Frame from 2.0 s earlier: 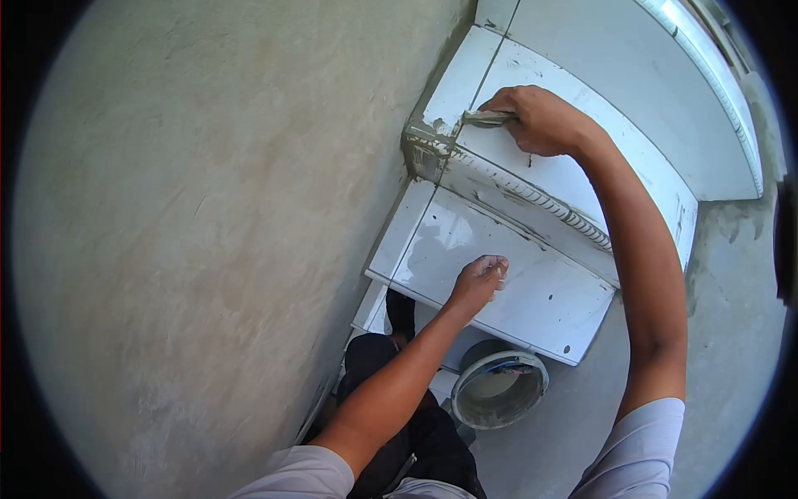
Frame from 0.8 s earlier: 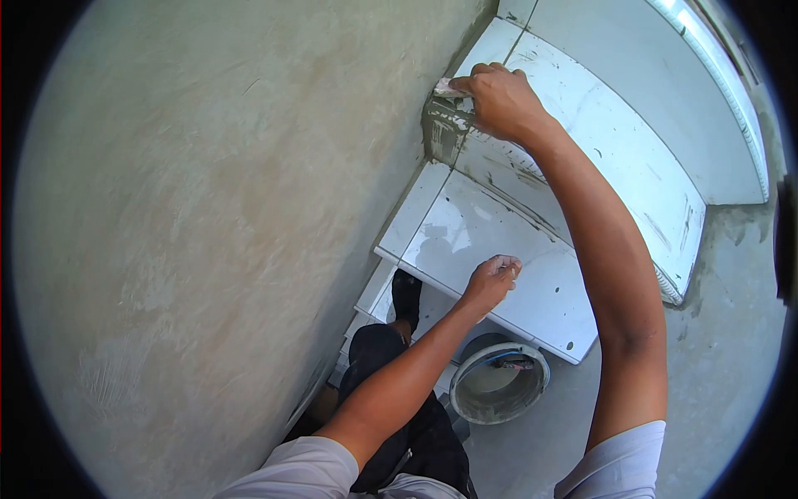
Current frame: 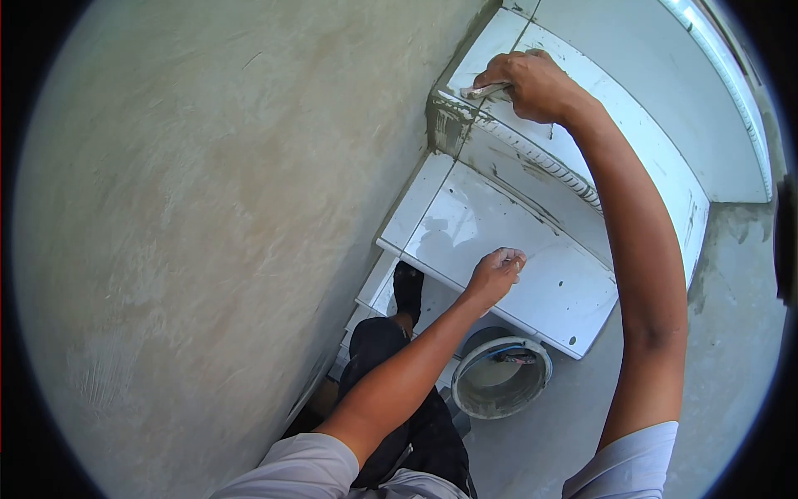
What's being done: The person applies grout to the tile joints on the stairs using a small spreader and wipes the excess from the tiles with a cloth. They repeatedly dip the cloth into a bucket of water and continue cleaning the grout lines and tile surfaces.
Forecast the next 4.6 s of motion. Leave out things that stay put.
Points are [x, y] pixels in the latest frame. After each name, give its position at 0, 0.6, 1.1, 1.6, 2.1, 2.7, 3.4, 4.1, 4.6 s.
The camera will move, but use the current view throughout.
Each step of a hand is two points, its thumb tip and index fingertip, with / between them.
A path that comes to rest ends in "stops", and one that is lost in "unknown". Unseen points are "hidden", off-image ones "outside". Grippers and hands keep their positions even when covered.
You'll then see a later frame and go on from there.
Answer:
pink grout-covered rubber spreader: [487, 90] [564, 155] [599, 187] [655, 226] [563, 371] [546, 459] [535, 460] [531, 451] [513, 377]
left hand: [525, 257]/[523, 259] [528, 273]/[524, 274] [540, 288]/[530, 286] [527, 270]/[520, 270] [490, 299]/[488, 291] [504, 421]/[504, 401] [265, 482]/[277, 469] [264, 453]/[277, 445] [264, 454]/[274, 449]
right hand: [530, 91]/[486, 83] [595, 158]/[560, 147] [632, 206]/[604, 184] [654, 248]/[657, 226] [573, 372]/[575, 347] [554, 466]/[569, 440] [545, 466]/[555, 441] [544, 453]/[551, 430] [524, 377]/[523, 361]

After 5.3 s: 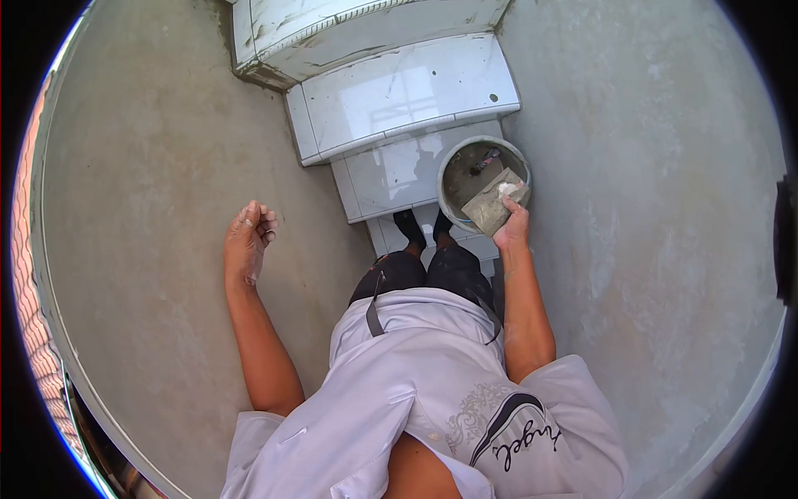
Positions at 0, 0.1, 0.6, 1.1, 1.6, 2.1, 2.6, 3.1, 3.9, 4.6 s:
pink grout-covered rubber spreader: [495, 202] [498, 218] [494, 270] [496, 275] [491, 250] [491, 249] [490, 253] [497, 257] [479, 244] [494, 255]
grey bucket with blue handle: [484, 183] [485, 193] [484, 253] [485, 260] [486, 234] [487, 231] [479, 237] stops
left hand: [251, 203]/[262, 211] [266, 189]/[275, 198] [317, 204]/[322, 212] [332, 185]/[335, 192] [344, 217]/[349, 217] [385, 265]/[387, 262] [454, 264]/[454, 263] [485, 273]/[484, 265] [461, 265]/[457, 252] [481, 287]/[474, 273]
right hand: [504, 198]/[502, 184] [509, 212]/[509, 199] [501, 263]/[501, 256] [501, 269]/[502, 263] [496, 247]/[496, 237] [495, 246]/[493, 234] [497, 251]/[493, 239] [505, 260]/[504, 247] [489, 247]/[483, 232] [502, 261]/[500, 245]

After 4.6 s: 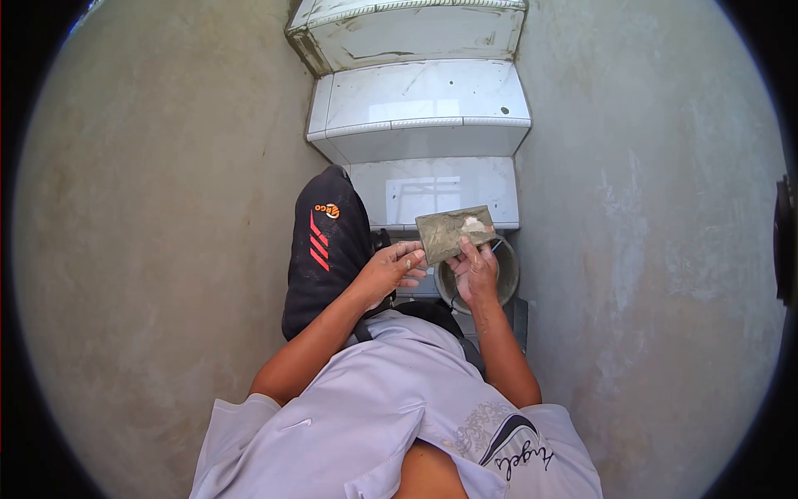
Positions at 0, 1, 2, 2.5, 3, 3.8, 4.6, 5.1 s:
pink grout-covered rubber spreader: [455, 233] [465, 241] [495, 103] [506, 58] [503, 50] [518, 71] [495, 253] hidden
left hand: [422, 252]/[423, 248] [433, 129]/[441, 113] [435, 124]/[449, 94] [435, 125]/[453, 97] unknown
right hand: [464, 240]/[467, 225] [466, 247]/[490, 249] [492, 94]/[511, 96] [495, 69]/[509, 62] [495, 60]/[507, 53] [503, 62]/[513, 65] [484, 251]/[507, 253] [449, 292]/[452, 295]

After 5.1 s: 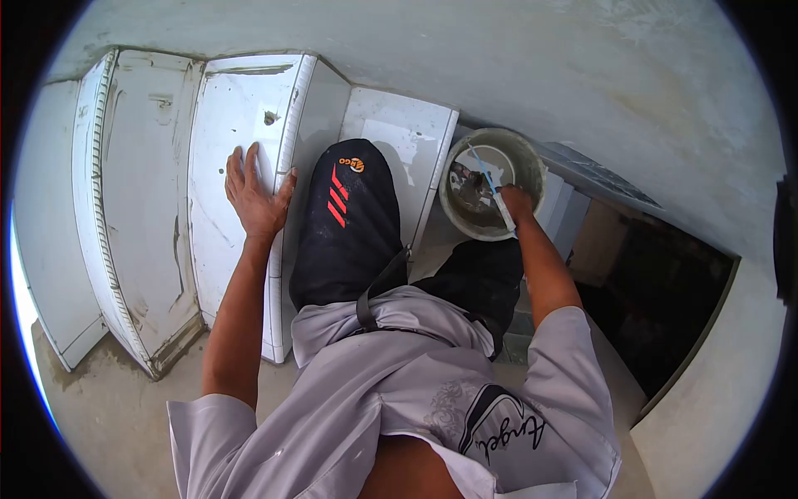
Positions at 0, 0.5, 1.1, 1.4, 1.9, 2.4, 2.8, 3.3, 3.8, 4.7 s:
pink grout-covered rubber spreader: hidden hidden [529, 180] [334, 75] [219, 72] [216, 76] [207, 96] [211, 86] [214, 74] [272, 82]
right hand: [498, 200]/[499, 197] [486, 211]/[483, 203] [540, 182]/[529, 162] [335, 83]/[329, 48] [232, 90]/[215, 79] [224, 91]/[214, 87] [219, 111]/[206, 101] [221, 101]/[210, 88] [217, 82]/[213, 68] [263, 75]/[274, 55]

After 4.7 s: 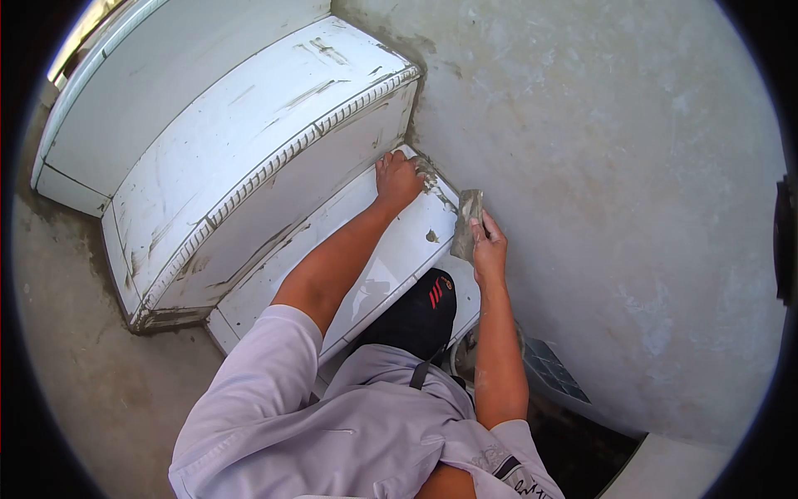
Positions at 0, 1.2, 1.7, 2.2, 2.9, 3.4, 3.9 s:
pink grout-covered rubber spreader: [468, 225] hidden [438, 181] [426, 168] [452, 197] [396, 188] [462, 209]

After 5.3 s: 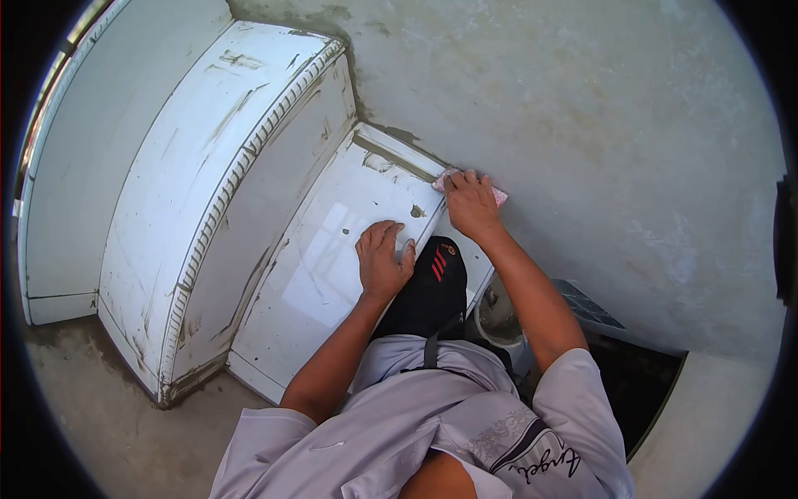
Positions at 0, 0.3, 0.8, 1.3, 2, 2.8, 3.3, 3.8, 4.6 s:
pink grout-covered rubber spreader: [471, 188] [428, 161] [393, 137] [469, 186] [451, 181] [467, 191] [465, 195] [473, 190] [463, 198]
left hand: [410, 246]/[400, 227] [410, 244]/[401, 226] [409, 244]/[399, 224] [410, 242]/[401, 224] [401, 151]/[390, 141] [395, 153]/[394, 156] unknown
right hand: [452, 194]/[451, 186] [406, 169]/[406, 163] [355, 148]/[357, 141] [446, 195]/[445, 182] [460, 205]/[455, 172] [468, 210]/[469, 178] [464, 211]/[467, 182] [473, 206]/[472, 177] [457, 214]/[469, 186]

